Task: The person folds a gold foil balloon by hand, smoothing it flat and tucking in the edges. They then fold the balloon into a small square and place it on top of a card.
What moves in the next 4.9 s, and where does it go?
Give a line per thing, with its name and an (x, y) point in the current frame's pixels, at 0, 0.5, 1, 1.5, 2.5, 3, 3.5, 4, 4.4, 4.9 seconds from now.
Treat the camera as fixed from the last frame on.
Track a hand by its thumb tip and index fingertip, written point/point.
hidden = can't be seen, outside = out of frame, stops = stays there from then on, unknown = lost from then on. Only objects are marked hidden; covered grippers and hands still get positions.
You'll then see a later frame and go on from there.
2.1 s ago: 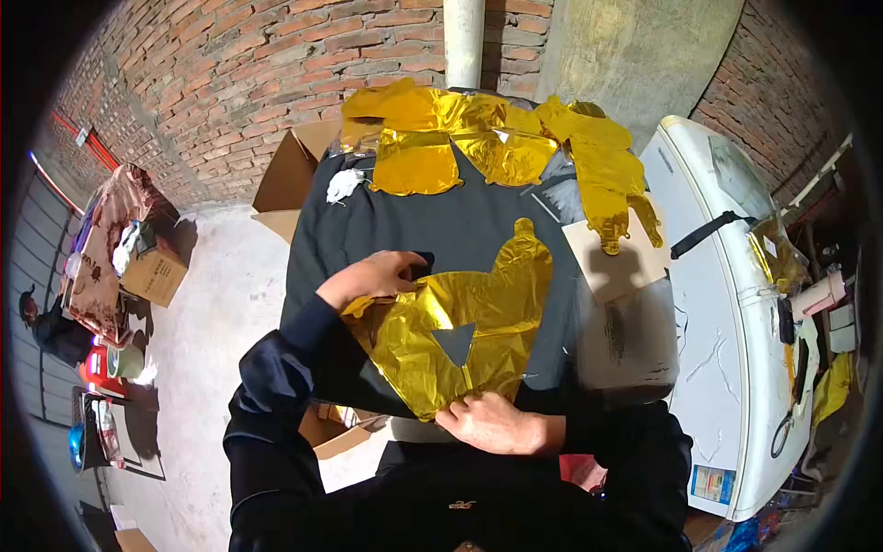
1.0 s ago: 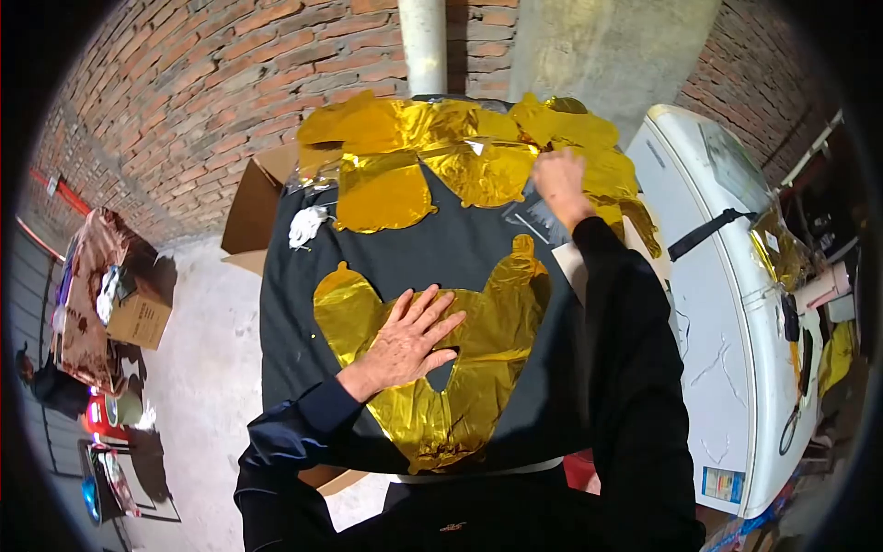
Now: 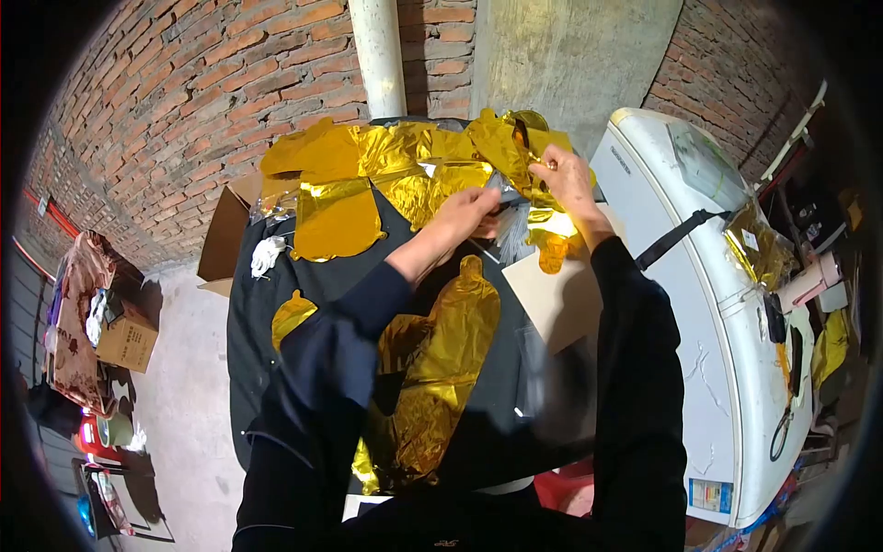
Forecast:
curved gold foil letter balloon: (508, 149) (516, 152) (422, 159) (323, 290) (357, 399) (391, 420) (374, 413) (401, 396) (396, 372) (395, 384)
curved gold foil letter balloon: (555, 204) (559, 209) (653, 162) (540, 119) (485, 202) stops
left hand: (494, 189)/(498, 205) (505, 137)/(507, 148) (347, 106)/(352, 108) (270, 217)/(274, 194) (324, 394)/(333, 365) (358, 451)/(364, 436) (352, 438)/(357, 435) (374, 454)/(384, 448) (383, 442)/(381, 454) (378, 452)/(364, 457)
right hand: (530, 167)/(546, 165) (566, 164)/(567, 170) (686, 169)/(685, 168) (552, 138)/(545, 134) (368, 344)/(366, 313) (396, 221)/(402, 212) (378, 355)/(333, 350) (419, 281)/(415, 271) (376, 256)/(361, 231) (355, 281)/(330, 273)

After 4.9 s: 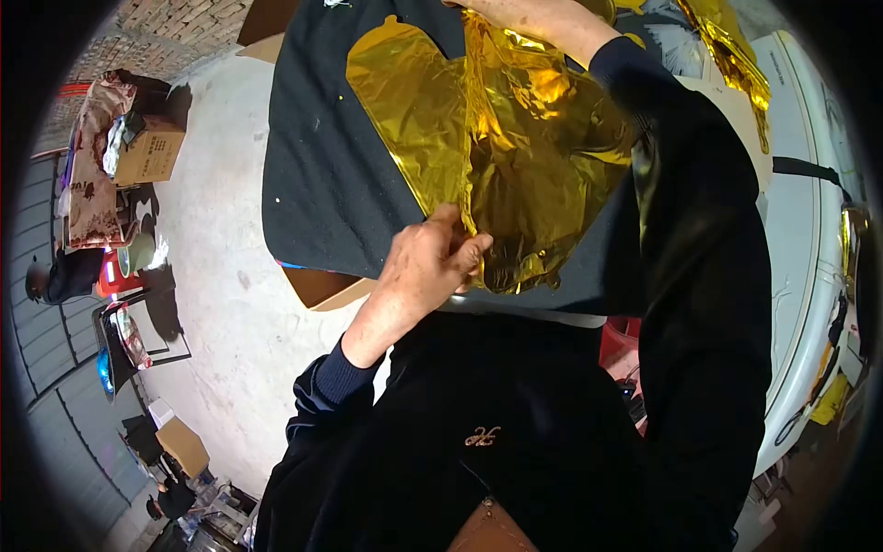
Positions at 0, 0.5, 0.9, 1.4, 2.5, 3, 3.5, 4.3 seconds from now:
curved gold foil letter balloon: (527, 145) (535, 144) (511, 110) (523, 104) (493, 119) (520, 158) stops
left hand: (485, 234)/(459, 238) (518, 284)/(525, 232) (501, 270)/(505, 224) (540, 223)/(528, 152) (540, 225)/(526, 151) (497, 324)/(505, 256) (488, 288)/(489, 276) (488, 280)/(475, 278)
right hand: (486, 15)/outside (476, 4)/outside (530, 152)/(512, 108) (539, 171)/(548, 104) (407, 64)/(376, 24) (541, 321)/(543, 286) (515, 299)/(521, 290) (517, 284)/(521, 284)

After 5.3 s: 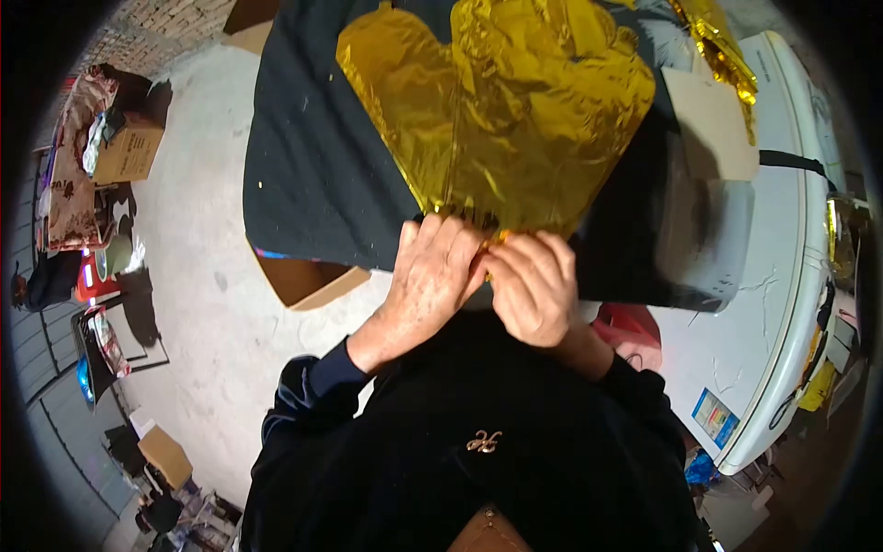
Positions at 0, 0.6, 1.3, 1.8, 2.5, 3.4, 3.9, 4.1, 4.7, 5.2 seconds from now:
left hand: (482, 265)/(480, 245) (356, 326)/(285, 311) unknown
right hand: (501, 274)/(494, 256) (504, 278)/(497, 255) (535, 89)/(530, 64) (490, 48)/(486, 12) outside outside outside outside outside outside

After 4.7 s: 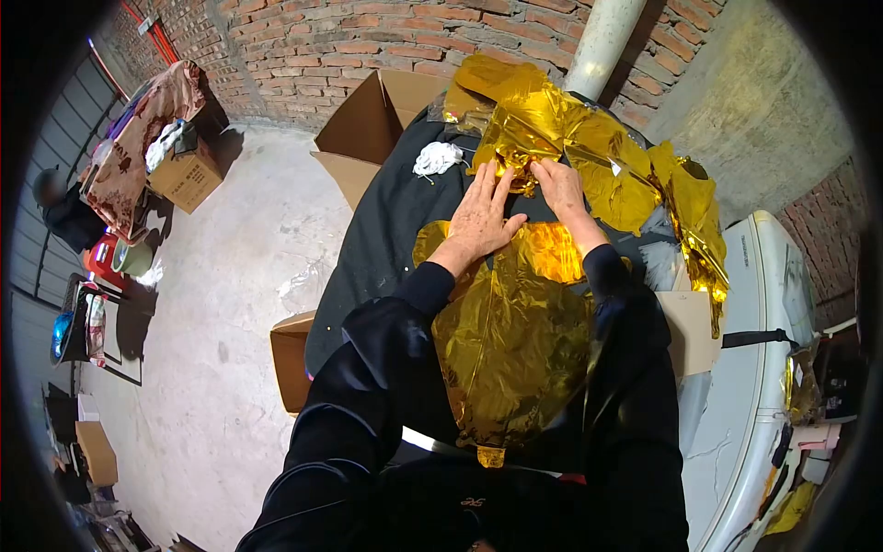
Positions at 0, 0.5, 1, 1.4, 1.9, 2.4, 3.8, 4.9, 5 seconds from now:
long gold foil balloon: (524, 135) (537, 109) (692, 76) (717, 140) (707, 372) (610, 328) (518, 373) (536, 357) (537, 363)
left hand: (523, 216)/(507, 167) (529, 222)/(517, 178) (527, 220)/(518, 181) (662, 184)/(609, 97) (530, 372)/(537, 345) (446, 224)/(457, 186) (548, 208)/(531, 197) (545, 254)/(550, 236) (531, 282)/(538, 260)
right hand: (529, 166)/(541, 172) (574, 114)/(583, 121) (750, 23)/(735, 17) (751, 31)/(722, 22) unknown

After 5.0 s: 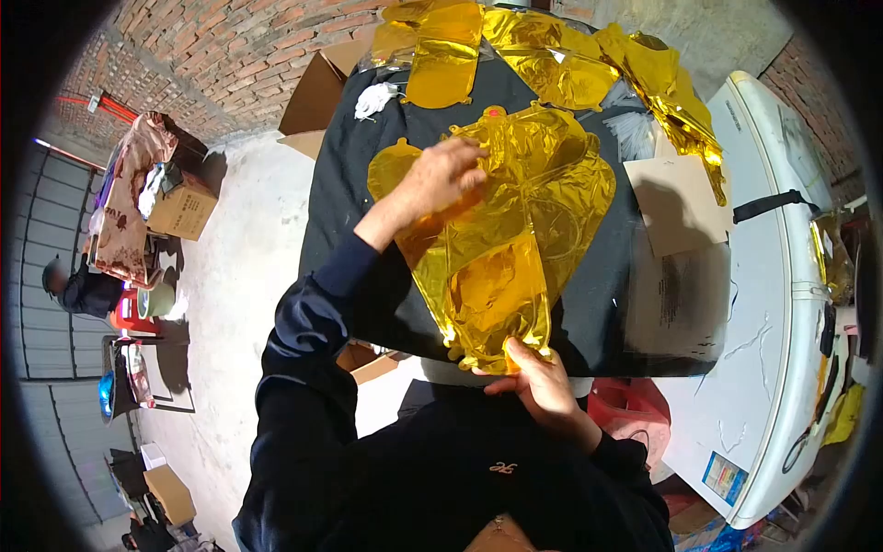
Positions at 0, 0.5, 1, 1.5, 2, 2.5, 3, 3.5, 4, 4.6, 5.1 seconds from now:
long gold foil balloon: (497, 246) (497, 246) (495, 257) (493, 257) (491, 257) (488, 253) (489, 253) (481, 251) stops
left hand: (483, 174)/(486, 153) (491, 219)/(491, 185) (495, 227)/(488, 193) (485, 366)/(494, 328) (490, 355)/(499, 327) (480, 338)/(488, 312) (479, 334)/(488, 314) (464, 329)/(473, 300) (457, 309)/(461, 299) (483, 359)/(481, 336) (477, 337)/(479, 328)
right hand: (513, 339)/(493, 334) (505, 342)/(500, 329) (523, 327)/(510, 312) (554, 320)/(522, 317) (543, 318)/(514, 319) (554, 332)/(535, 328) (559, 322)/(553, 331) (545, 322)/(536, 325) (535, 327)/(525, 327) (525, 324)/(513, 319) (550, 334)/(551, 316)

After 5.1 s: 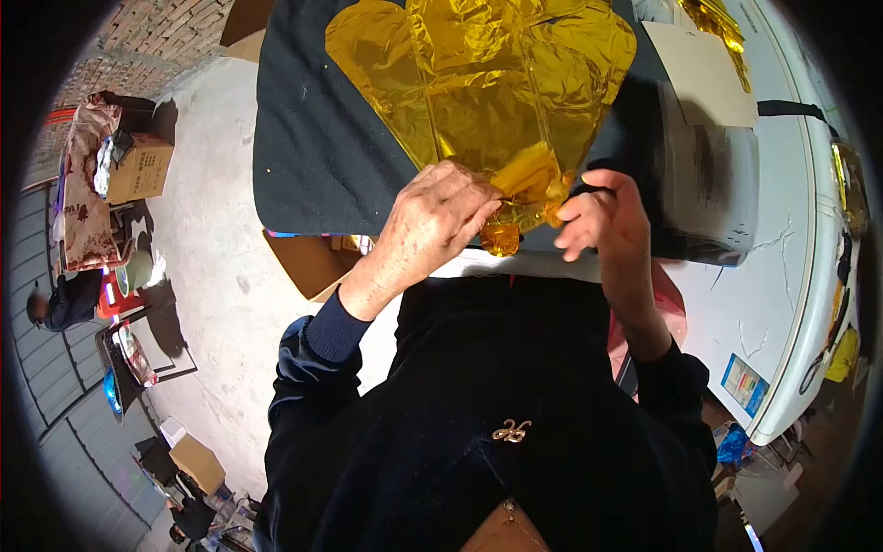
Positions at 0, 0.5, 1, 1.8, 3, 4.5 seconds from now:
curved gold foil letter balloon: (573, 62) (573, 62) (573, 62) (573, 62) (573, 62) (582, 26)
long gold foil balloon: (486, 94) (482, 89) (480, 88) (477, 70) (492, 42) (489, 64)
left hand: (491, 204)/(493, 192) (482, 181)/(480, 167) (489, 209)/(497, 190) (493, 237)/(498, 213) (535, 190)/(528, 134) (536, 196)/(532, 134)
right hand: (586, 197)/(582, 176) (517, 229)/(519, 218) (502, 214)/(517, 200) (526, 236)/(524, 195) (446, 64)/(410, 54) outside

